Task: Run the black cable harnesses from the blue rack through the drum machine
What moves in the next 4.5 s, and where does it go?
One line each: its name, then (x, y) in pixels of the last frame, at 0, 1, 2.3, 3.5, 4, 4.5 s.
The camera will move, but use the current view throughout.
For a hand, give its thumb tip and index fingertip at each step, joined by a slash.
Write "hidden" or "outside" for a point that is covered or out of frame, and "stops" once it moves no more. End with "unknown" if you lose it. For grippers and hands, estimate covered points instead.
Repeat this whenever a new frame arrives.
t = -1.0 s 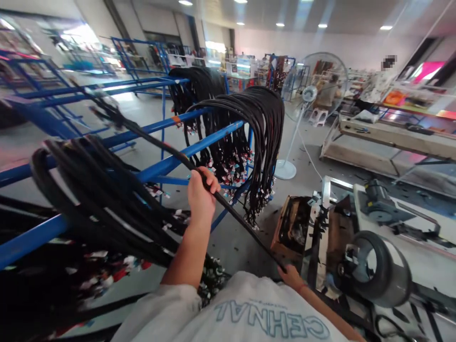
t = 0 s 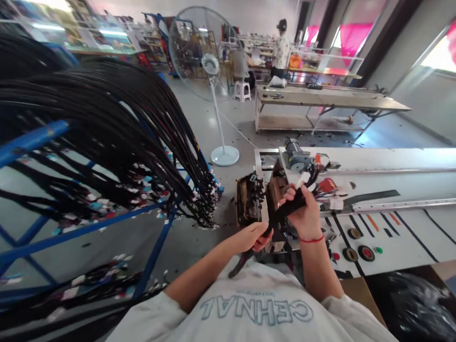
black cable harness: (262, 233) (275, 206) (280, 211) (314, 212) (301, 198) (309, 207)
left hand: (271, 223)/(267, 240) (273, 206)/(266, 212) (277, 213)/(271, 219) (292, 219)/(296, 217) (284, 209)/(285, 210) (289, 219)/(291, 218)
right hand: (299, 187)/(296, 188) (284, 209)/(289, 205) (286, 218)/(289, 209) (344, 213)/(326, 210) (341, 196)/(347, 203) (337, 201)/(333, 209)

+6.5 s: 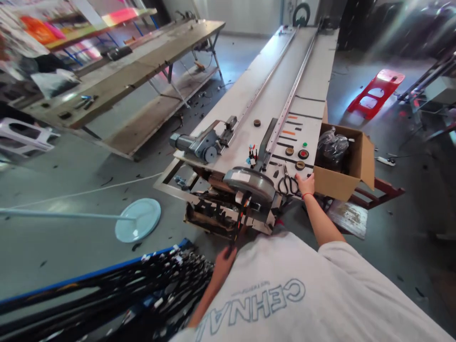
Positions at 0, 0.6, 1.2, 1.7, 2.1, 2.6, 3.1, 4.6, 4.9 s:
black cable harness: hidden (242, 211) (239, 211) (237, 221) (239, 211) (241, 218) (232, 233) (241, 208) (242, 206)

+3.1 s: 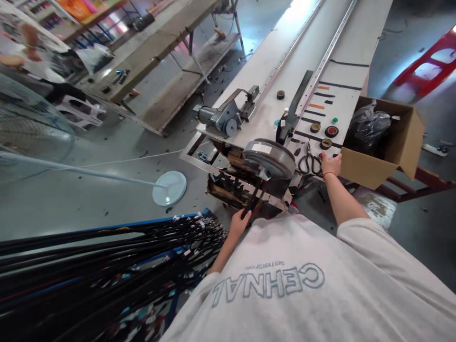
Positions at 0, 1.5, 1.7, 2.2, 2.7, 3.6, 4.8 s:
black cable harness: (249, 206) (259, 184) (259, 182) (249, 207) (250, 196) (251, 204) (260, 170)
left hand: (251, 212)/(250, 217) (256, 186)/(259, 195) (258, 186)/(259, 194) (248, 218)/(248, 225) (251, 200)/(253, 206) (254, 216)/(251, 220) (262, 178)/(263, 172)
right hand: (323, 152)/(338, 154) (323, 151)/(337, 154) (322, 151)/(337, 153) (323, 152)/(337, 154) (323, 152)/(337, 154) (322, 153)/(338, 154) (244, 129)/(254, 136)

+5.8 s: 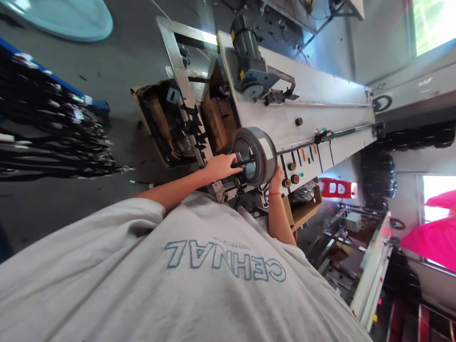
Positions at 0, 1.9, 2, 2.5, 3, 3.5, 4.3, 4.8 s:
black cable harness: (241, 164) (241, 169) (243, 168) (224, 174) (222, 176) (230, 156) (228, 165) (231, 159)
left hand: (243, 170)/(235, 165) (245, 172)/(244, 171) (240, 173)/(244, 165) (214, 173)/(205, 187) (213, 180)/(207, 188) (221, 159)/(216, 168) (225, 165)/(218, 171) (225, 161)/(220, 169)
right hand: (274, 164)/(268, 166) (298, 177)/(299, 175) (295, 176)/(298, 175) (293, 177)/(298, 175) unknown

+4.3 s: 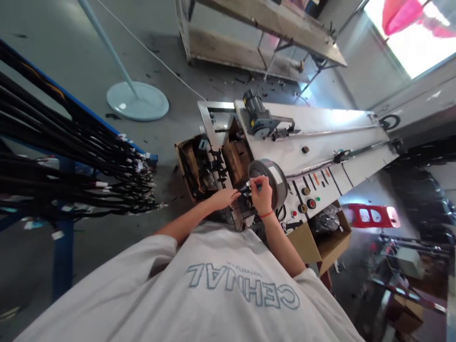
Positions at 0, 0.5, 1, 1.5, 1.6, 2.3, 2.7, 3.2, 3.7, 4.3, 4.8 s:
black cable harness: (244, 191) (246, 186) (245, 185) (245, 192) (247, 188) (241, 195) (236, 197) (238, 195) (242, 192) stops
left hand: (241, 191)/(236, 198) (242, 188)/(238, 196) (240, 191)/(237, 196) (242, 195)/(238, 201) (242, 195)/(238, 201) (243, 197)/(239, 199) (231, 203)/(229, 205) (230, 202)/(226, 205) (235, 199)/(233, 201) (234, 201)/(233, 205) (236, 198)/(234, 200)
right hand: (251, 180)/(251, 178) (251, 191)/(249, 191) (247, 184)/(247, 182) (247, 193)/(252, 185) (257, 194)/(261, 182) (245, 181)/(245, 185) (298, 210)/(297, 222) stops

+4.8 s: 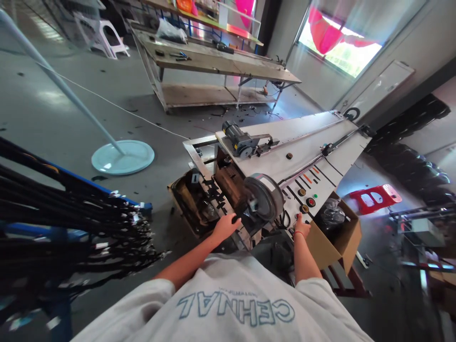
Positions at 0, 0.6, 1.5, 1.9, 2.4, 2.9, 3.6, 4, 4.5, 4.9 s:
black cable harness: (244, 211) (234, 219) (243, 208) (241, 210) (237, 215) (242, 210) (243, 207) (245, 213) stops
left hand: (239, 220)/(238, 223) (211, 239)/(210, 243) (234, 217)/(232, 228) (234, 226)/(231, 231) (210, 240)/(208, 241) (228, 222)/(226, 221) (228, 215)/(230, 228) (238, 227)/(239, 232) (229, 220)/(233, 232) (235, 233)/(238, 231)

